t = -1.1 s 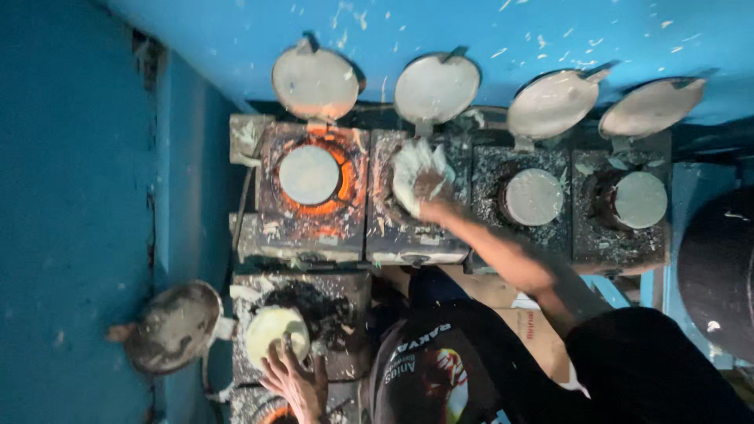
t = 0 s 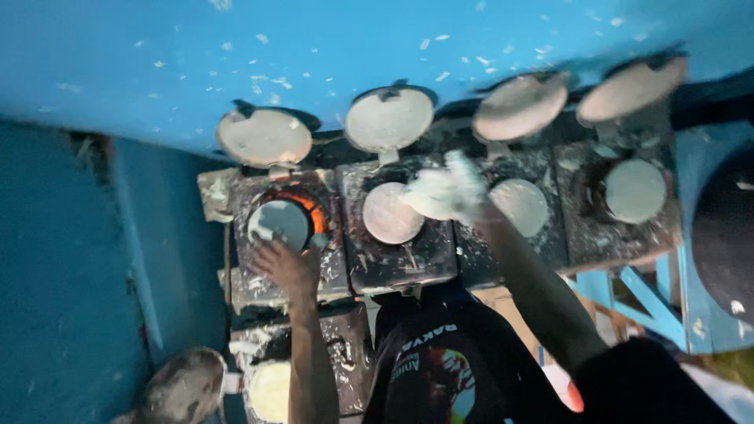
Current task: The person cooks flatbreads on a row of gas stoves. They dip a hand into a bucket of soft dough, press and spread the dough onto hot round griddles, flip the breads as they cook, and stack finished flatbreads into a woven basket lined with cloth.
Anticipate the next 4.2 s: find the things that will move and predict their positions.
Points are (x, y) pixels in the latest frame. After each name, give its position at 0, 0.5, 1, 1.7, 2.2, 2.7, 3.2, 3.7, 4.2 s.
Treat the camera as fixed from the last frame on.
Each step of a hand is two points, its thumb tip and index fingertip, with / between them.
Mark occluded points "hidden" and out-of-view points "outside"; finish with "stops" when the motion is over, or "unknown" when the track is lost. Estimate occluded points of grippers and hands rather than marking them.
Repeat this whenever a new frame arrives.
lump of soft white dough: (442, 192) (464, 218) (454, 242) (399, 237) (266, 208) (274, 211) (281, 191) (271, 211) (292, 181)
thin white flatbread: (279, 225) (277, 227) (280, 226) (209, 290) (272, 386) hidden hidden hidden hidden
left hand: (317, 243)/(274, 229) (290, 246)/(261, 215) (292, 243)/(275, 219) (203, 328)/(198, 304) (302, 396)/(289, 386) (316, 390)/(287, 383) (320, 392)/(296, 385) stops
right hand: (427, 180)/(421, 181) (484, 186)/(448, 198) (453, 212)/(424, 221) (397, 218)/(377, 222) (265, 230)/(258, 214) (272, 227)/(244, 206) (290, 219)/(288, 208) (280, 238)/(272, 232) (278, 197)/(271, 192)

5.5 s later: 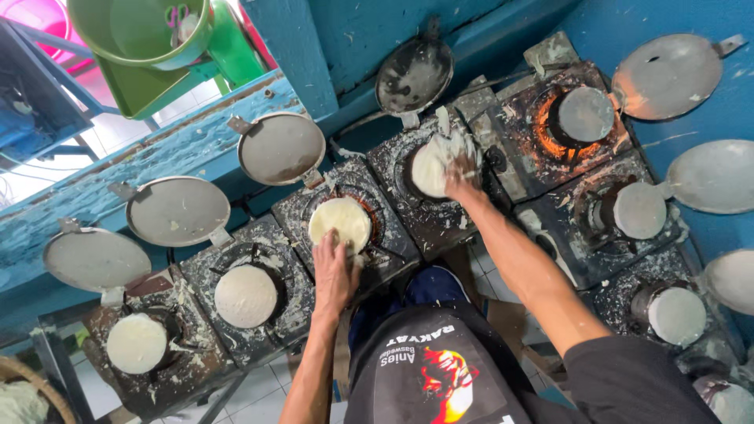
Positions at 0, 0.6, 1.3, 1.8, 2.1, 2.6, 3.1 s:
lump of soft white dough: (442, 163) (447, 155) (498, 108) (473, 124) (482, 140) (335, 214) (338, 211)
stack of pale yellow flatbreads: (339, 225) (339, 224) (339, 224) (338, 225) (329, 216) (242, 284) (246, 293)
left hand: (358, 262)/(348, 242) (362, 255)/(348, 239) (351, 267)/(342, 243) (353, 261)/(346, 240) (326, 229)/(316, 214) (251, 306)/(246, 294) (260, 335)/(247, 305)
right hand: (435, 168)/(437, 154) (423, 166)/(422, 152) (477, 115)/(475, 105) (449, 128)/(439, 118) (458, 133)/(454, 120) (316, 228)/(313, 211) (321, 217)/(324, 192)

